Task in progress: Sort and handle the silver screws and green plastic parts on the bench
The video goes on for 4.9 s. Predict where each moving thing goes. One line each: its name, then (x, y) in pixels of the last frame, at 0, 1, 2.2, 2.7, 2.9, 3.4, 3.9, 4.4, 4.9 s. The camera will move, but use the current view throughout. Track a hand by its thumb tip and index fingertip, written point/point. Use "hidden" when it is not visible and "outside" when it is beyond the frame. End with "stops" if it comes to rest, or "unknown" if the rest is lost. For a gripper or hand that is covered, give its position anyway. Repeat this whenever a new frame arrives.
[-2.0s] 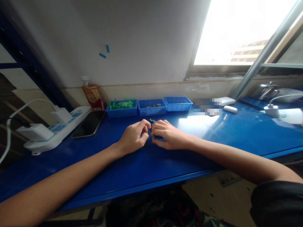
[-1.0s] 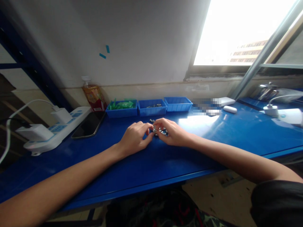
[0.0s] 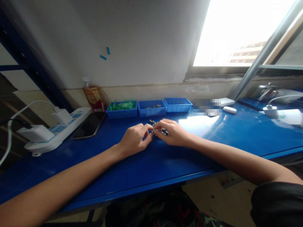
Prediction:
left hand: (152, 135)/(153, 132) (151, 132)/(151, 132) (147, 145)/(149, 125) (158, 134)/(155, 121) (148, 119)/(150, 115) (137, 134)/(138, 129) (137, 134)/(138, 130) (141, 132)/(139, 132) (144, 130)/(143, 129)
right hand: (156, 133)/(156, 132) (156, 134)/(154, 130) (172, 116)/(170, 117) (156, 144)/(152, 115) (155, 143)/(151, 115) (151, 142)/(145, 125) (151, 142)/(145, 126) (151, 142)/(145, 126) (151, 137)/(147, 123)

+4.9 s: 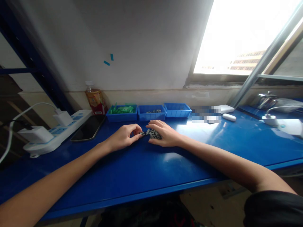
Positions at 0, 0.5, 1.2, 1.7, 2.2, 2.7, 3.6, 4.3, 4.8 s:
silver screw: (142, 134) (147, 132) (147, 132) (147, 134) stops
left hand: (143, 135)/(142, 134) (148, 135)/(148, 135) (146, 136)/(147, 133) (147, 136)/(147, 139) (147, 140)/(147, 136) (147, 138)/(147, 137) (146, 138)/(146, 138) (146, 139)/(147, 138) (147, 139)/(149, 137)
right hand: (149, 142)/(146, 128) (149, 136)/(147, 134) (149, 134)/(150, 133) (149, 137)/(148, 135) (150, 136)/(150, 138) (150, 137)/(149, 136) (150, 138)/(149, 137) (149, 139)/(149, 136) (150, 136)/(151, 138)

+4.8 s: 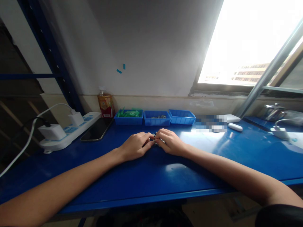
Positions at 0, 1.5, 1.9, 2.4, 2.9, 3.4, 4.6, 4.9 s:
silver screw: (154, 140) (202, 99) (190, 112) hidden hidden hidden hidden hidden
right hand: (156, 141)/(156, 142) (200, 103)/(202, 101) (189, 114)/(190, 113) (164, 143)/(160, 137) (159, 147)/(156, 142) stops

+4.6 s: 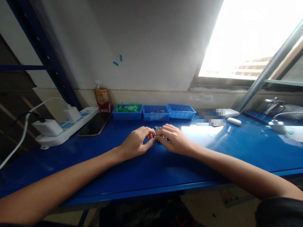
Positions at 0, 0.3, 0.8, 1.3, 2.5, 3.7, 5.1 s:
silver screw: (155, 137) (155, 136) (181, 112) hidden hidden hidden hidden
left hand: (154, 140)/(154, 137) (155, 137)/(155, 139) (148, 134)/(152, 130) (146, 135)/(149, 136) (155, 136)/(155, 137) (148, 133)/(150, 131) (155, 139)/(155, 136)
right hand: (158, 137)/(158, 139) (157, 139)/(157, 137) (183, 116)/(182, 114) (184, 112)/(185, 111) (158, 139)/(157, 135) (169, 124)/(169, 117) (159, 136)/(160, 138)

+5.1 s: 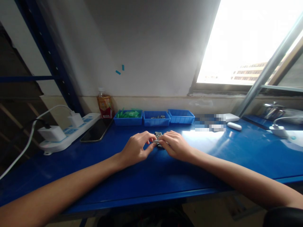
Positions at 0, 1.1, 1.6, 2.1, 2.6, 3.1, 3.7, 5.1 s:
left hand: (155, 144)/(155, 142) (154, 142)/(154, 145) (150, 142)/(150, 141) (154, 140)/(154, 138) (153, 142)/(154, 141) (154, 144)/(154, 138) (153, 141)/(153, 142) (150, 143)/(151, 142)
right hand: (159, 142)/(160, 144) (159, 146)/(158, 144) (168, 126)/(169, 120) (156, 145)/(155, 143) (156, 143)/(158, 141) (157, 141)/(158, 142) (157, 142)/(157, 141) (160, 134)/(158, 127)

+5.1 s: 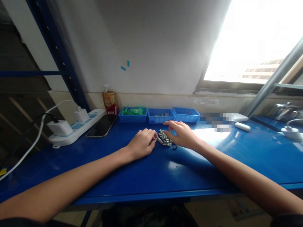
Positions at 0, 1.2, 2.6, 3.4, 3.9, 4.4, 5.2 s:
right hand: (165, 132)/(163, 125) (160, 140)/(160, 139) (159, 137)/(159, 139) (161, 138)/(157, 137) (160, 139)/(158, 139) stops

